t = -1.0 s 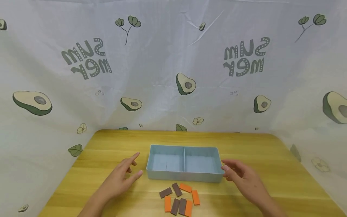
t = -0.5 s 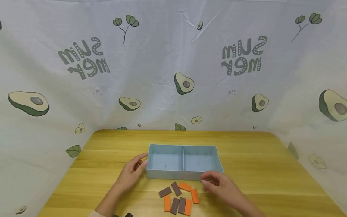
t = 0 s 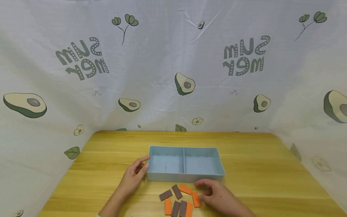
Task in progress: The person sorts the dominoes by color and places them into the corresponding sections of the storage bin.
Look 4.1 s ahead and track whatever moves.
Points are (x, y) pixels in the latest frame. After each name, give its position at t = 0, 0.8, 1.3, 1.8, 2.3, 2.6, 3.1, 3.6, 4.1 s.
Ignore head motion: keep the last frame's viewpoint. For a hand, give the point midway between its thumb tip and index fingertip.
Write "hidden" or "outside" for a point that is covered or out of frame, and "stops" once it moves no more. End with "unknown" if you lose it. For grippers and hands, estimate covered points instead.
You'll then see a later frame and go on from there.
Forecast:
orange domino: (196, 200) (198, 206) (198, 207) (198, 208) (197, 201) (194, 190) (183, 167) (169, 155) (159, 153)
right hand: (202, 194) (206, 204) (205, 208) (208, 211) (207, 205) (203, 194) (192, 170) (177, 157) (166, 156)

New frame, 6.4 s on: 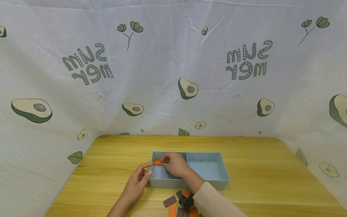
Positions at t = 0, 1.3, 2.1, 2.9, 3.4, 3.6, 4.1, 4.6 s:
orange domino: (187, 193) (187, 193) (191, 195) (190, 196) (191, 195) (191, 195) (192, 192) (191, 186)
right hand: (167, 165) (194, 180) (201, 200) (200, 200) (201, 200) (201, 199) (201, 196) (200, 190)

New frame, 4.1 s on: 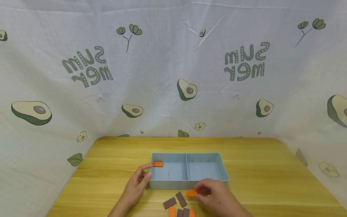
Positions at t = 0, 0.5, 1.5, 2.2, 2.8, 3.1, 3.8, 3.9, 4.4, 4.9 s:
orange domino: (192, 193) (190, 187) (178, 170) (171, 158) (160, 162) (158, 163) (161, 167) (160, 167) stops
right hand: (201, 197) (199, 191) (188, 173) (181, 162) (170, 163) (167, 164) (168, 168) stops

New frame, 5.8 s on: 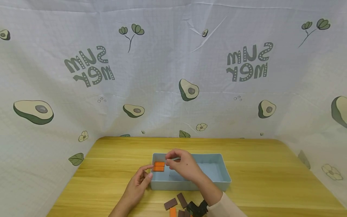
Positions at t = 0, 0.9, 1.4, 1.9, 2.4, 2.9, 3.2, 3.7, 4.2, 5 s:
right hand: (172, 161) (196, 183) (201, 202) (202, 210) (200, 215) outside outside outside stops

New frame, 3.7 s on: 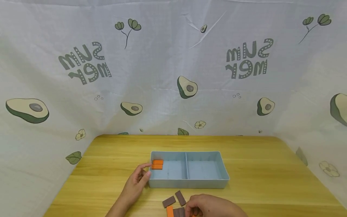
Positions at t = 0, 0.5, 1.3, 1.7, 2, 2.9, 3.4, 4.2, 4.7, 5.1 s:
orange domino: (195, 215) hidden hidden hidden (194, 213) (184, 200) (178, 177) (167, 161) (164, 166) (164, 171)
right hand: outside outside outside outside outside (191, 201) (185, 178) (177, 161) (171, 167) (171, 172)

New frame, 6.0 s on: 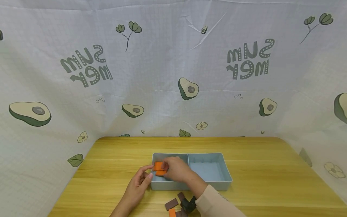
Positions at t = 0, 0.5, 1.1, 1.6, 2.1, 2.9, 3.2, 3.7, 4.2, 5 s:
right hand: (170, 175) (169, 174) (167, 169) (175, 163) (191, 195) (185, 214) (184, 213) outside (178, 213) (181, 212)

